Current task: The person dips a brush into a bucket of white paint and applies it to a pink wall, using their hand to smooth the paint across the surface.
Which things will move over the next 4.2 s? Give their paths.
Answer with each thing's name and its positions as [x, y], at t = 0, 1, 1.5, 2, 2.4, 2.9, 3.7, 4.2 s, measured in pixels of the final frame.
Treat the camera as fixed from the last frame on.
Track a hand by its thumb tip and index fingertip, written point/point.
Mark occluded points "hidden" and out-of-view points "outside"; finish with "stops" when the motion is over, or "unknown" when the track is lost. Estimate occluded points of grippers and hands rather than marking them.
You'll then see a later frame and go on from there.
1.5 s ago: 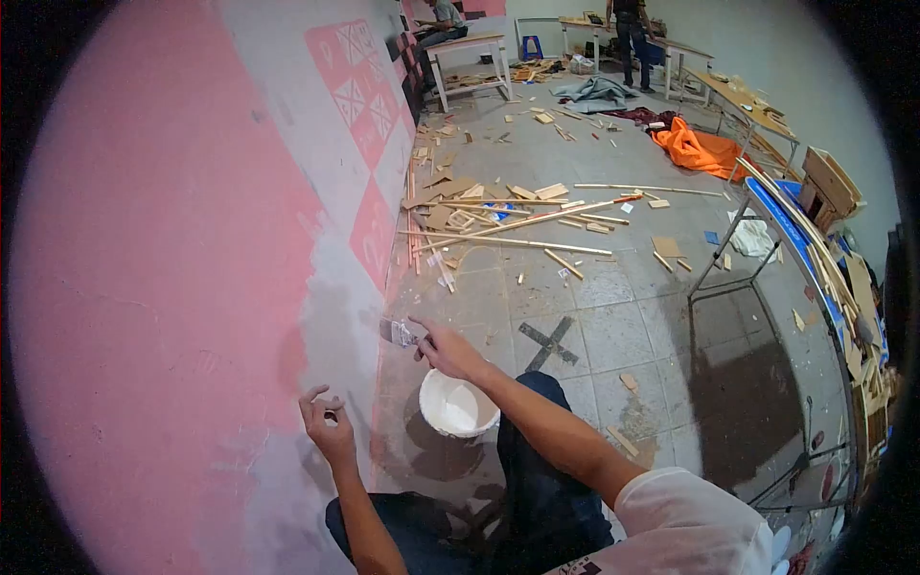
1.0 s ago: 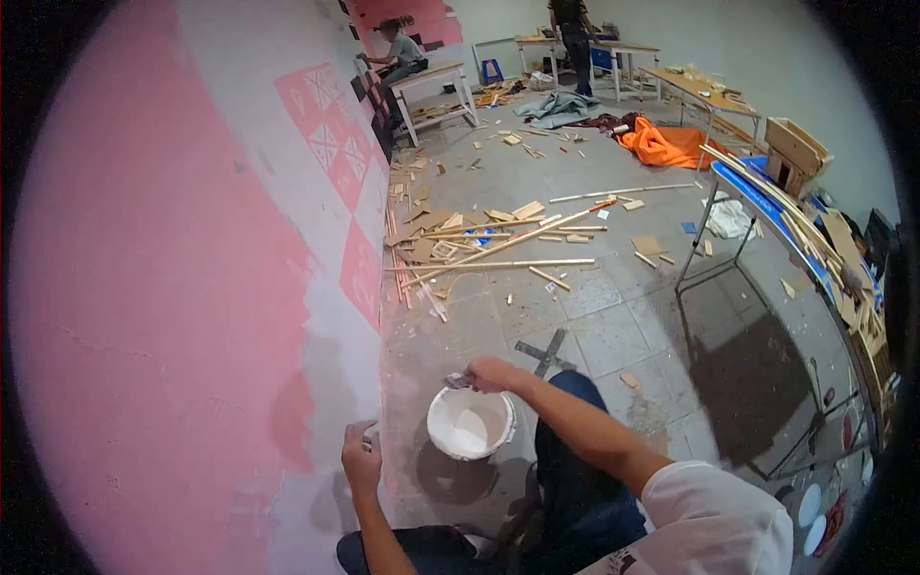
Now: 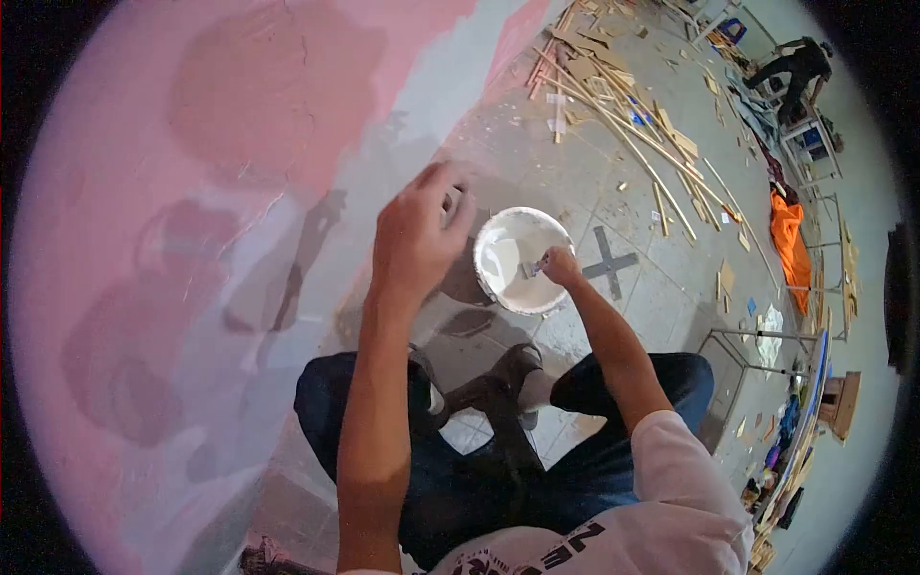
paintbrush with blue handle: [535, 267] [534, 261] [547, 292] [535, 298] [532, 299] [527, 300] stops
left hand: [470, 192]/[468, 169] [454, 196]/[451, 181] [484, 223]/[481, 203] [470, 214]/[462, 202] stops
right hand: [538, 264]/[543, 260] [555, 253]/[554, 264] [555, 304]/[553, 297] [540, 326]/[546, 326] [533, 325]/[540, 328] stops

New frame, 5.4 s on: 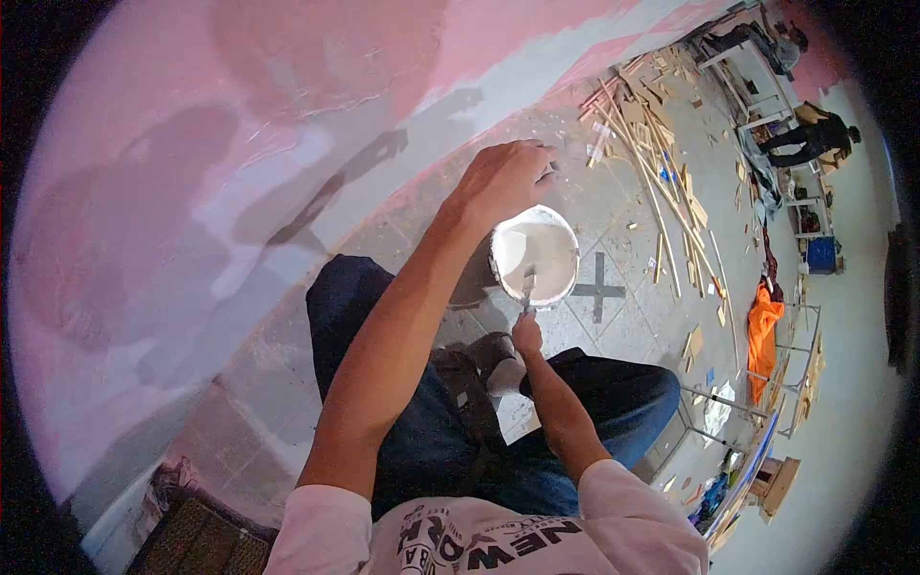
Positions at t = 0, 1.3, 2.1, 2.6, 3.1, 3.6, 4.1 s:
paintbrush with blue handle: [528, 289] [532, 284] [528, 289] [546, 284] [547, 185] [454, 94] [410, 75]
left hand: [551, 176]/[548, 165] [550, 177]/[549, 165] [552, 177]/[550, 165] [528, 155]/[523, 145] [366, 92]/[380, 73] [267, 95]/[270, 74] [284, 91]/[291, 72]
right hand: [520, 312]/[525, 315] [522, 314]/[527, 318] [523, 308]/[519, 305] [547, 298]/[532, 295] [521, 221]/[526, 202] [474, 159]/[480, 113] [440, 132]/[431, 92]

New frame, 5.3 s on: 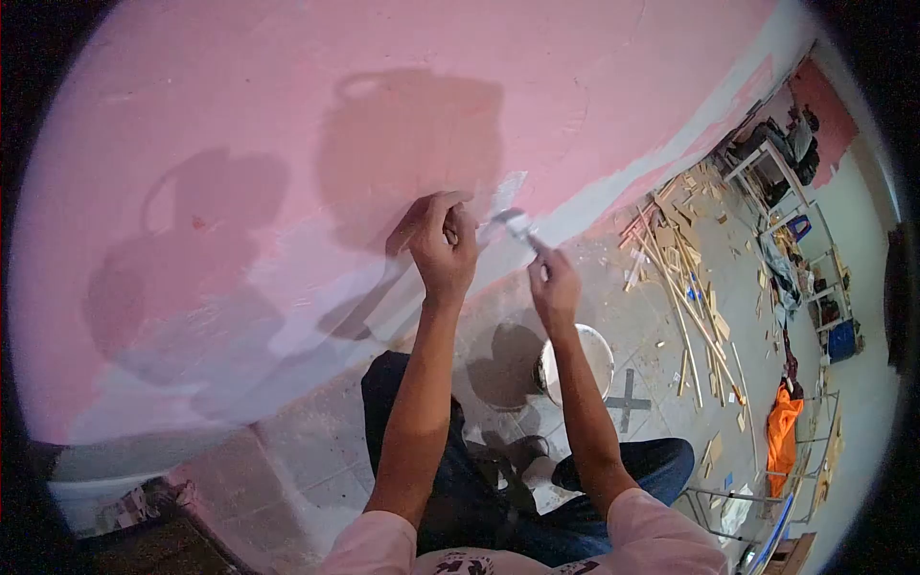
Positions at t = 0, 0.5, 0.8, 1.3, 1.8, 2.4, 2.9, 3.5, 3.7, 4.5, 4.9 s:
paintbrush with blue handle: [523, 230] [504, 284] [549, 220] [502, 288] [540, 211] [534, 205] [525, 235] [519, 276] [538, 223] [530, 230] [556, 206]
left hand: [460, 207]/[466, 198] [460, 207]/[466, 197] [464, 209]/[474, 199] [468, 210]/[475, 203] [467, 210]/[475, 201] [471, 213]/[479, 204] [476, 211]/[487, 202] [492, 215]/[501, 205] [499, 220]/[508, 209] [501, 214]/[510, 205] [481, 213]/[490, 205]
right hand: [538, 264]/[535, 238] [519, 301]/[512, 283] [555, 261]/[558, 238] [513, 308]/[512, 291] [547, 254]/[549, 231] [544, 248]/[547, 224] [537, 260]/[537, 242] [526, 296]/[526, 280] [547, 247]/[547, 225] [539, 254]/[538, 232] [560, 256]/[566, 223]

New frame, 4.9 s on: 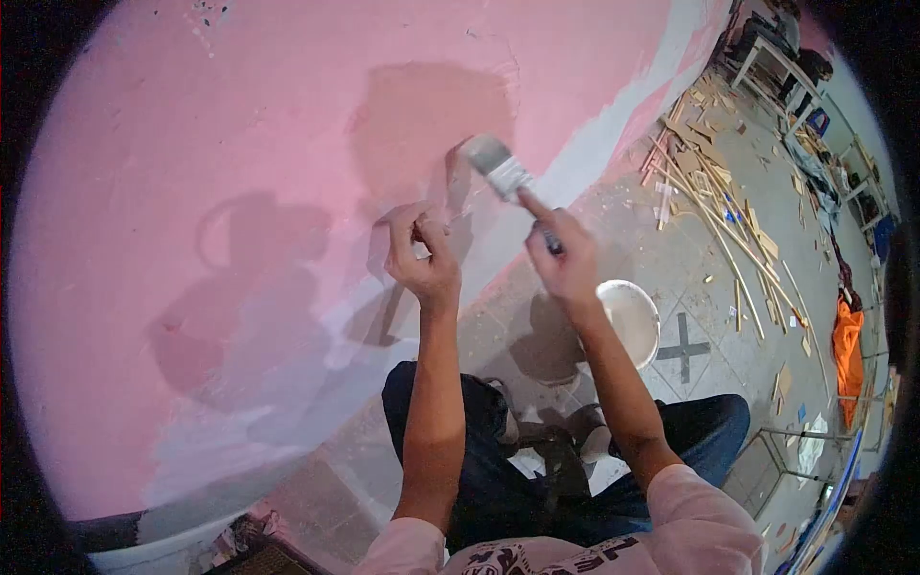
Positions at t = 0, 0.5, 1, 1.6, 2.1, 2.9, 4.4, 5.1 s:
paintbrush with blue handle: [507, 178] [490, 229] [502, 256] [483, 277] [499, 175] [539, 161] [523, 200] [546, 232]
left hand: [421, 217]/[429, 205] [410, 218]/[415, 205] [407, 219]/[412, 205] [416, 218]/[421, 204] [417, 216]/[422, 202] [467, 200]/[474, 189] [486, 195]/[493, 187] [478, 196]/[487, 185]
right hand: [531, 233]/[523, 195] [513, 255]/[502, 228] [519, 271]/[506, 249] [504, 300]/[492, 283] [521, 227]/[516, 194] [561, 201]/[557, 171] [539, 222]/[532, 202] [554, 251]/[556, 238]

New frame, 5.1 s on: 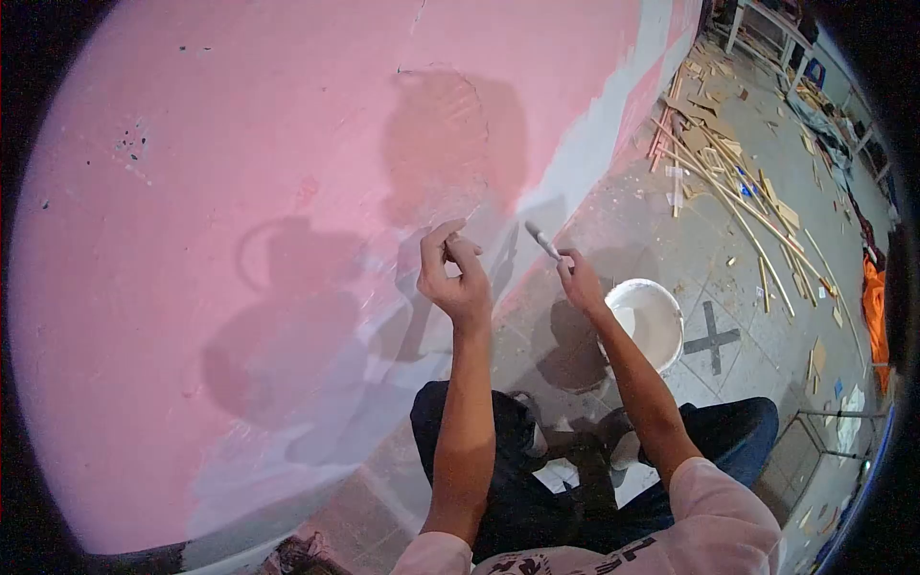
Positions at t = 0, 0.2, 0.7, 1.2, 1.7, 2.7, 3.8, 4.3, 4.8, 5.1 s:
paintbrush with blue handle: [548, 246] [534, 238] [517, 217] [507, 197] [552, 280] [667, 367] [660, 377] [669, 370] [647, 340] [634, 332]
left hand: [452, 237]/[459, 224] [452, 238]/[459, 226] [456, 240]/[460, 226] [448, 236]/[453, 223] [445, 240]/[450, 227] [229, 501]/[223, 481] [301, 563]/[296, 552] [160, 460]/[140, 433] [162, 151]/[176, 93] [195, 133]/[190, 76]
right hand: [558, 264]/[560, 250] [546, 242]/[538, 242] [533, 225]/[524, 224] [538, 221]/[528, 216] [554, 282]/[558, 288] [680, 356]/[677, 357] [663, 375]/[661, 366] [676, 362]/[673, 360] [653, 332]/[652, 334] [635, 325]/[636, 327]

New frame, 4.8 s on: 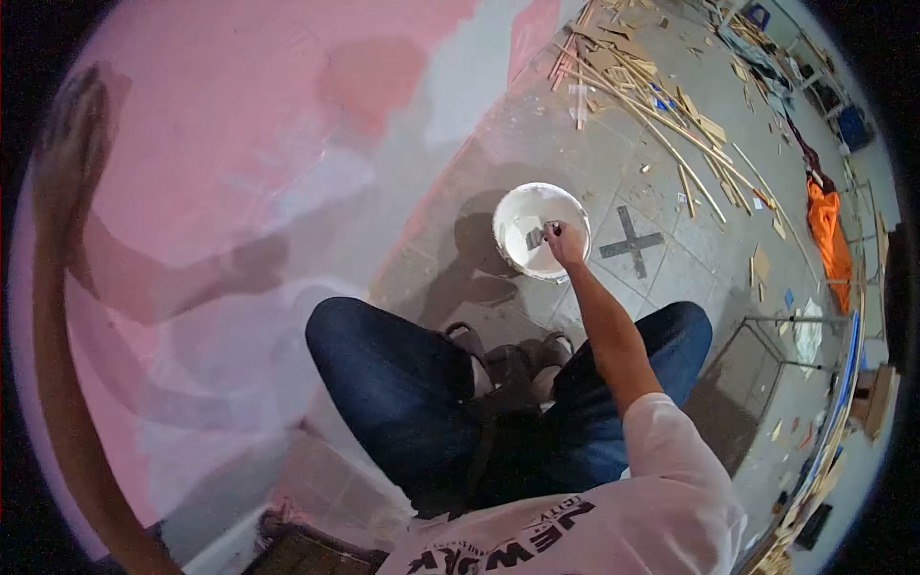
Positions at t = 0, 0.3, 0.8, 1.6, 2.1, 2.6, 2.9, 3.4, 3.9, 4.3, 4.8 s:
paintbrush with blue handle: [542, 234] [533, 233] [525, 238] [560, 257] [560, 261] [546, 241] [520, 209] [406, 113] [362, 123] [374, 123] [405, 161]
left hand: [86, 127]/[94, 88] [104, 107]/[101, 75] [99, 114]/[93, 73] [102, 102]/[100, 74] [103, 107]/[99, 76] [89, 120]/[91, 83] stops
right hand: [545, 225]/[548, 229] [532, 225]/[535, 228] [531, 229]/[536, 236] [563, 260]/[565, 261] [566, 262]/[566, 263] [561, 252]/[553, 255] [532, 243]/[527, 230] [427, 148]/[428, 115] [393, 145]/[380, 129] [399, 138]/[383, 123] [421, 167]/[409, 158]

